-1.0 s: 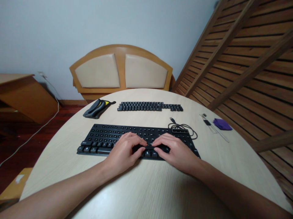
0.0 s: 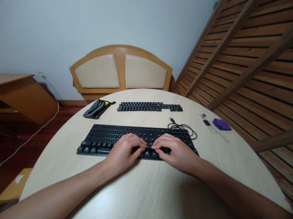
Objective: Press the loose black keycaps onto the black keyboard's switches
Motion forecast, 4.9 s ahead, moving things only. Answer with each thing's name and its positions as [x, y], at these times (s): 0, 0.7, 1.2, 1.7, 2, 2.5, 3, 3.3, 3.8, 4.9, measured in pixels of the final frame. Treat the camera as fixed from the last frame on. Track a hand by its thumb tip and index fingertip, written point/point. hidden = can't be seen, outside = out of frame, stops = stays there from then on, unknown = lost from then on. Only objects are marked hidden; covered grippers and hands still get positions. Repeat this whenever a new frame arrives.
wide black Enter keycap: [157, 110] [157, 110] [157, 110] [157, 110] [157, 110] [157, 110] [157, 110] [160, 112] [155, 128] [149, 143]
left hand: [144, 148]/[147, 151] [144, 150]/[150, 151] [141, 150]/[148, 150] [143, 151]/[147, 151] [145, 153]/[146, 140] [147, 155]/[146, 137] [148, 154]/[146, 138] [148, 155]/[146, 137] [147, 153]/[146, 137] [145, 145]/[150, 143]
right hand: [157, 149]/[152, 151] [157, 149]/[152, 152] [157, 149]/[152, 152] [157, 149]/[153, 152] [159, 148]/[155, 149] [164, 129]/[161, 130] [161, 114]/[160, 107] [163, 115]/[161, 112] [160, 130]/[157, 128] [155, 144]/[150, 143]

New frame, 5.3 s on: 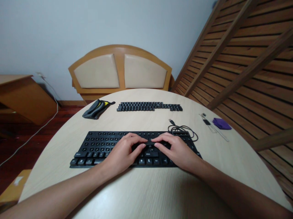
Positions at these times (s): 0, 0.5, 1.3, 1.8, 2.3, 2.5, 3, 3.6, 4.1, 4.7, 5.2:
wide black Enter keycap: [150, 143] [151, 145] [151, 146] [151, 147] [152, 147] [152, 147] [152, 148] [152, 149] [153, 148] [159, 147] [159, 147]
left hand: [144, 145]/[149, 142] [144, 145]/[149, 145] [145, 148]/[150, 147] [146, 148]/[150, 149] [146, 152]/[151, 151] [145, 151]/[151, 151] [146, 149]/[149, 151] [146, 150]/[152, 150] [147, 150]/[153, 150] [150, 121]/[152, 121] [153, 116]/[154, 115]
right hand: [156, 143]/[152, 143] [158, 147]/[153, 146] [158, 149]/[154, 148] [160, 150]/[155, 149] [160, 150]/[155, 151] [160, 150]/[156, 152] [160, 150]/[156, 153] [160, 150]/[154, 152] [161, 149]/[156, 152] [166, 147]/[163, 149] [166, 148]/[164, 149]

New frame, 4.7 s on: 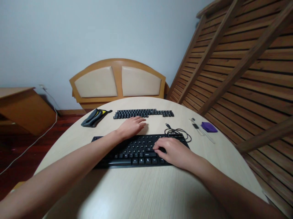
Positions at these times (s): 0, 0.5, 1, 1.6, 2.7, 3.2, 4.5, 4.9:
small black keycap: [147, 116] [148, 117] [150, 120] [145, 137] [144, 151] [144, 152] [150, 154] [149, 154]
left hand: [143, 127]/[145, 126] [147, 122]/[148, 121] [149, 123]/[148, 122] [143, 139]/[146, 136] [142, 154]/[145, 151] [141, 153]/[146, 152] [146, 177]/[144, 144] [147, 176]/[145, 144]
right hand: [157, 150]/[154, 152] [157, 150]/[155, 152] [157, 151]/[155, 152] [157, 150]/[155, 151] [152, 151]/[151, 152] [149, 153]/[147, 152] [151, 156]/[149, 154] [151, 155]/[149, 154]

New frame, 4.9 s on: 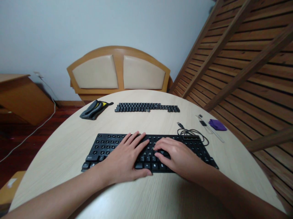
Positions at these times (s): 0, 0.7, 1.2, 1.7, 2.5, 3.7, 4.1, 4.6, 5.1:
small black keycap: [148, 111] [148, 111] [148, 111] [148, 111] [148, 111] [150, 110] [150, 113] [155, 134] [148, 145]
right hand: [156, 153]/[154, 152] [157, 153]/[154, 153] [157, 153]/[154, 153] [157, 152]/[154, 152] [157, 153]/[155, 153] [151, 115]/[150, 110] [150, 114]/[150, 112] [156, 136]/[153, 133] [151, 148]/[147, 144]

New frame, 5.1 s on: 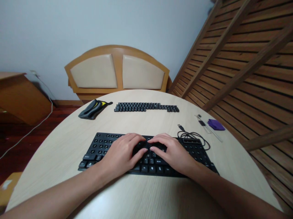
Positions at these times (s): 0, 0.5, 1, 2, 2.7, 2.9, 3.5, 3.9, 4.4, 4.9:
small black keycap: [148, 145] [148, 145] [147, 147] [147, 153] stops
left hand: [145, 149]/[146, 143] [145, 148]/[150, 144] [144, 149]/[148, 147] [145, 154]/[147, 153] [145, 155]/[147, 155] [145, 155]/[148, 155] [146, 155]/[148, 155] [143, 156]/[146, 155] stops
right hand: [151, 147]/[148, 144] [152, 147]/[149, 143] [151, 178]/[146, 139] [149, 178]/[147, 139] [149, 178]/[147, 139] [149, 177]/[147, 139] [148, 176]/[147, 140] [150, 157]/[147, 154] stops

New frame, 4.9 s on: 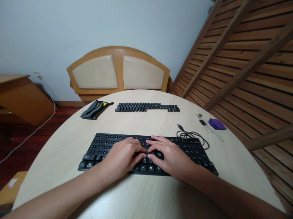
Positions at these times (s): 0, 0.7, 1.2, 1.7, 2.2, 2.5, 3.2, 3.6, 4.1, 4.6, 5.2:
small black keycap: [145, 110] [145, 110] [145, 110] [145, 110] [146, 109] [149, 109] [146, 139] [144, 142] [145, 146] stops
left hand: [143, 155]/[146, 155] [143, 155]/[147, 154] [142, 138]/[143, 138] [143, 114]/[144, 111] [145, 110]/[146, 110] [147, 110]/[148, 111] [144, 140]/[146, 138] [143, 145]/[146, 142] [143, 147]/[147, 145] stops
right hand: [150, 156]/[148, 154] [150, 156]/[148, 155] [150, 152]/[149, 152] [150, 153]/[149, 153] [150, 153]/[149, 154] [150, 153]/[149, 154] [156, 149]/[149, 152] [154, 150]/[149, 152] [154, 150]/[149, 152] [152, 152]/[147, 150] [148, 160]/[146, 150]

